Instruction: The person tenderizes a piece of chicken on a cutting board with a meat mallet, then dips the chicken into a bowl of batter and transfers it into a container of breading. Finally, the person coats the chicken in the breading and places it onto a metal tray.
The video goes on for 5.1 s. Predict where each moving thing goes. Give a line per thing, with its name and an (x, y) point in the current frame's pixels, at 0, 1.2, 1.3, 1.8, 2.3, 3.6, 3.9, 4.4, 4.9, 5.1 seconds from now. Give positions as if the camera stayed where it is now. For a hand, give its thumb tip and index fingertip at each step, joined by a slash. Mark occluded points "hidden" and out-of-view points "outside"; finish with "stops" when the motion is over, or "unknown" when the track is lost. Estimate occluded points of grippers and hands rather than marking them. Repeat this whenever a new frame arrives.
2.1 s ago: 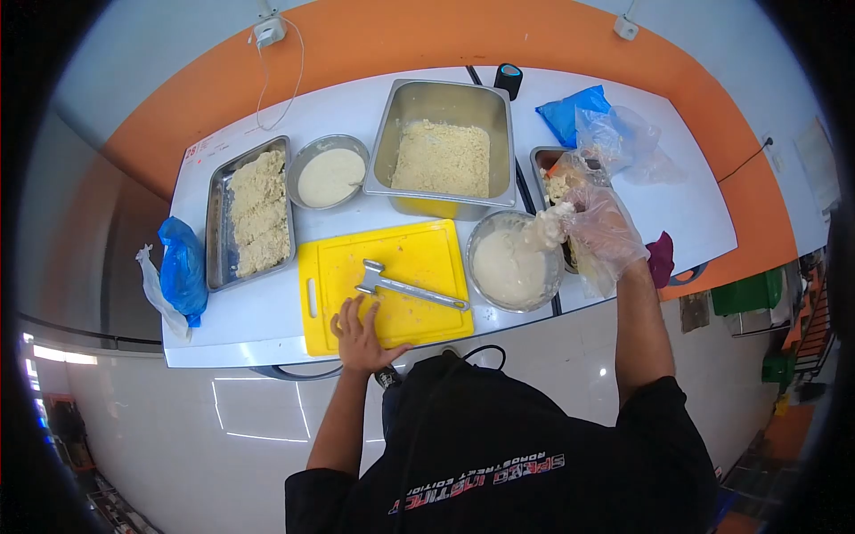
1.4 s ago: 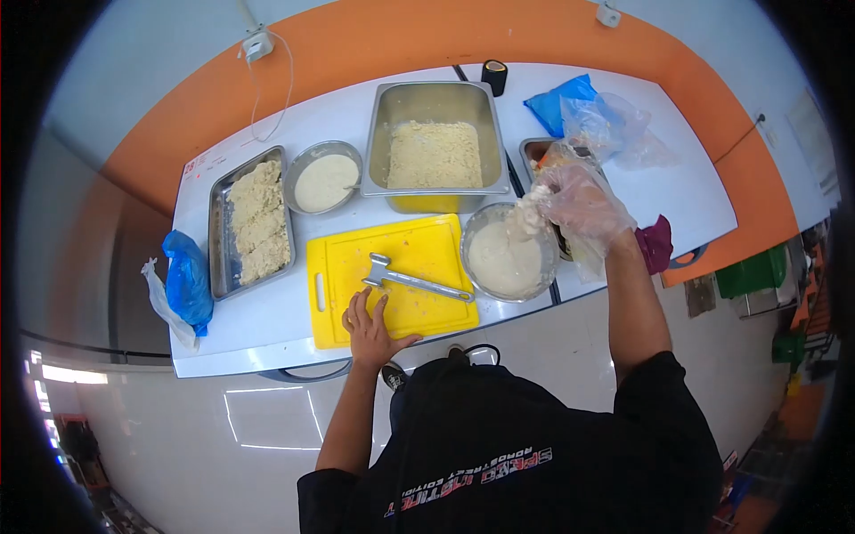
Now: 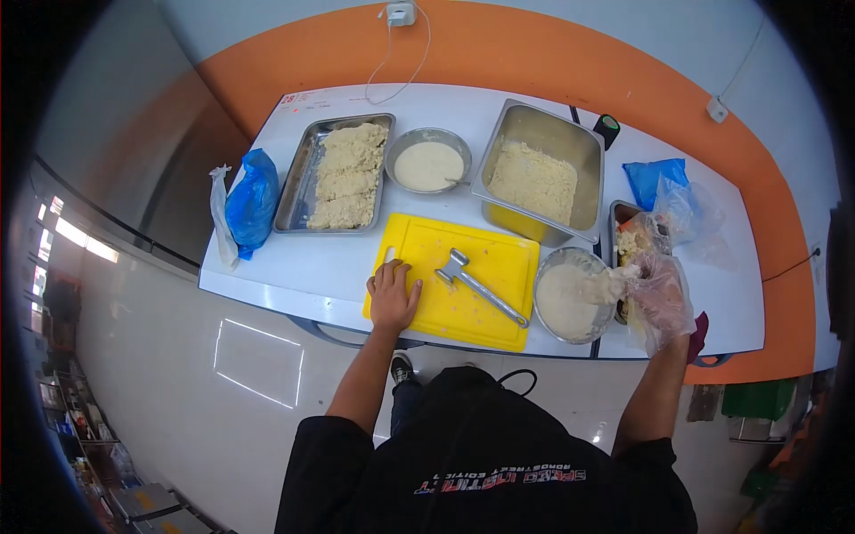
flattened chicken piece: (603, 286) (603, 286) (604, 287) (608, 281) (611, 281) (617, 280) (619, 281) (623, 295) (621, 297) (614, 276)
right hand: (625, 282)/(629, 274) (623, 284)/(624, 274) (623, 284)/(623, 275) (628, 283)/(630, 273) (630, 285)/(631, 273) (637, 278)/(645, 268) (640, 279)/(647, 267) (637, 291)/(646, 278) (634, 289)/(641, 277) (638, 278)/(644, 263)

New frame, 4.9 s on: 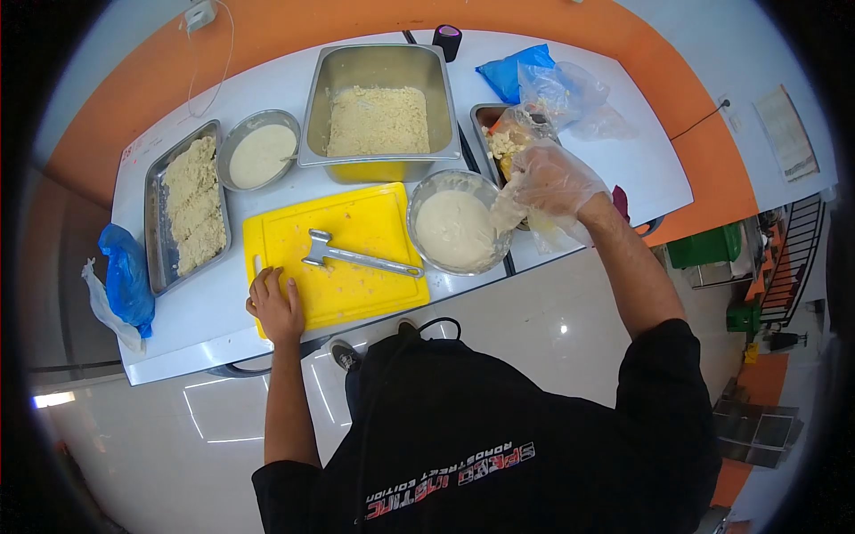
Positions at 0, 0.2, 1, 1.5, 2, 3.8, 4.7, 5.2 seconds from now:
flattened chicken piece: (509, 208) (490, 188) (494, 185) (496, 186) (499, 186) (499, 190) (500, 191) (477, 199)
right hand: (521, 195)/(526, 178) (520, 181)/(523, 161) (515, 174)/(520, 153) (517, 173)/(523, 151) (519, 171)/(526, 154) (520, 175)/(527, 154) (515, 175)/(523, 162) (499, 182)/(503, 174)

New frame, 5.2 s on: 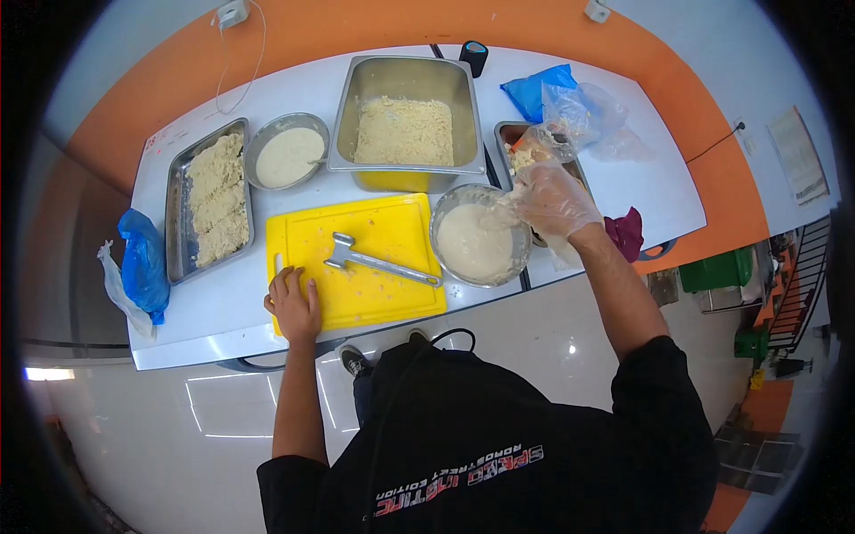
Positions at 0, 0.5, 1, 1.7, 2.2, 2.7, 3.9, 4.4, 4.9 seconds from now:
flattened chicken piece: (500, 214) (503, 203) (490, 210) (503, 202) (511, 202) (500, 211) (507, 208) (516, 196) (506, 203)
right hand: (522, 198)/(526, 191) (524, 186)/(531, 176) (507, 192)/(514, 188) (523, 189)/(529, 166) (530, 194)/(536, 169) (525, 200)/(530, 188) (534, 196)/(538, 180) (532, 188)/(539, 167) (529, 190)/(533, 180)

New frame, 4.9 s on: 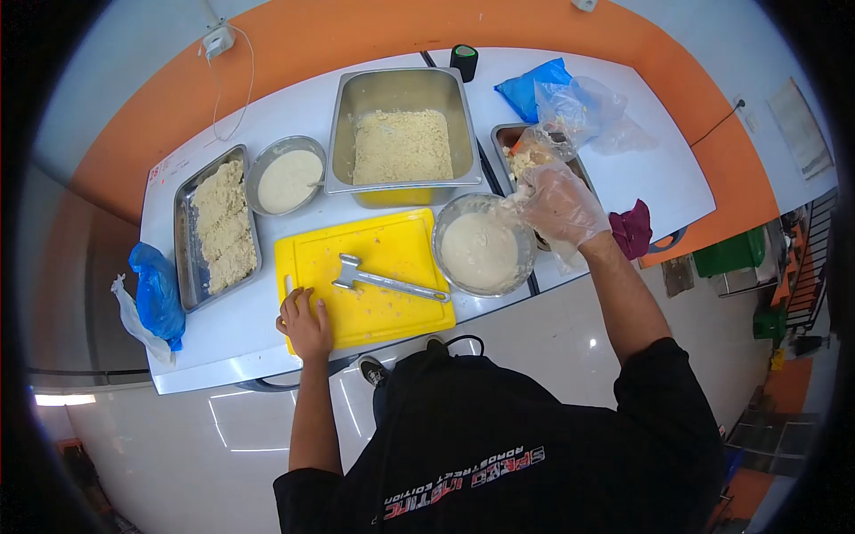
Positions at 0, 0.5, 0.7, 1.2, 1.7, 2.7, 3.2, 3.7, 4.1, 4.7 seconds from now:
flattened chicken piece: (505, 212) (506, 216) (507, 220) (513, 216) (467, 113) (403, 147) hidden hidden hidden (384, 150)
right hand: (525, 199)/(529, 188) (525, 204)/(531, 193) (525, 207)/(532, 199) (537, 201)/(544, 185) (481, 77)/(483, 82) (371, 195)/(372, 188) (416, 186)/(407, 172) (398, 155)/(403, 149) (390, 142)/(405, 139) (363, 154)/(364, 132)

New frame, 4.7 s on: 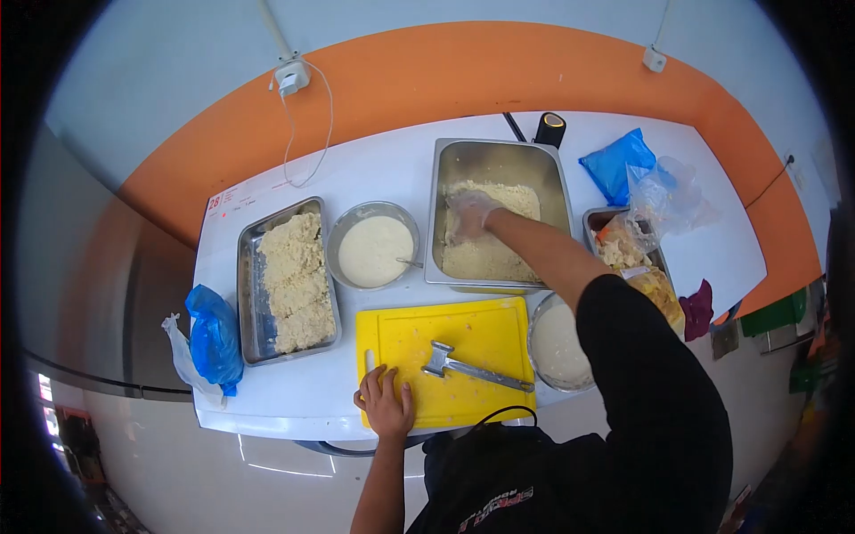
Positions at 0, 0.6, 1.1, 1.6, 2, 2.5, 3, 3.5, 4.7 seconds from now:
flattened chicken piece: (474, 226) (485, 229) (493, 226) (497, 228) (500, 229) (497, 230) (495, 234) (476, 197) (493, 225)
right hand: (456, 231)/(456, 205) (474, 237)/(481, 216) (474, 215)/(489, 186) (461, 266)/(455, 252) (502, 248)/(504, 238) (490, 232)/(488, 234) (494, 243)/(494, 238) (490, 205)/(480, 184) (486, 271)/(491, 271)

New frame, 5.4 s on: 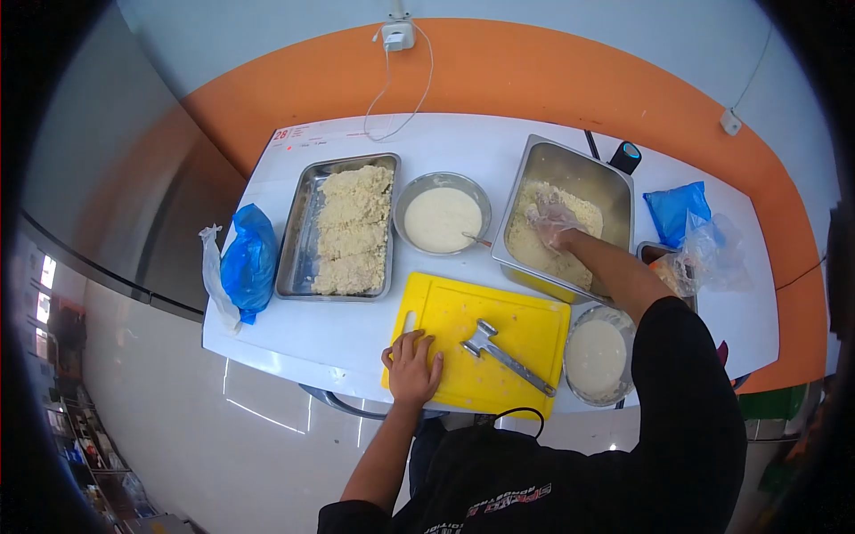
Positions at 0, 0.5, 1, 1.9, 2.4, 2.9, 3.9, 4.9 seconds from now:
flattened chicken piece: (545, 224) (553, 224) (565, 224) (593, 202) (444, 160) (347, 224) (355, 220) (355, 220)
left hand: (440, 352)/(430, 336) (440, 353)/(431, 337) (441, 352)/(431, 337) (440, 354)/(430, 337) (331, 402)/(325, 388) (327, 470)/(318, 464) (310, 444)/(304, 441) (361, 473)/(353, 471)
right hand: (529, 221)/(534, 204) (547, 214)/(548, 201) (578, 225)/(574, 210) (605, 196)/(599, 181) (442, 144)/(448, 127) (350, 227)/(371, 217) (387, 163)/(386, 161) (558, 229)/(558, 223)

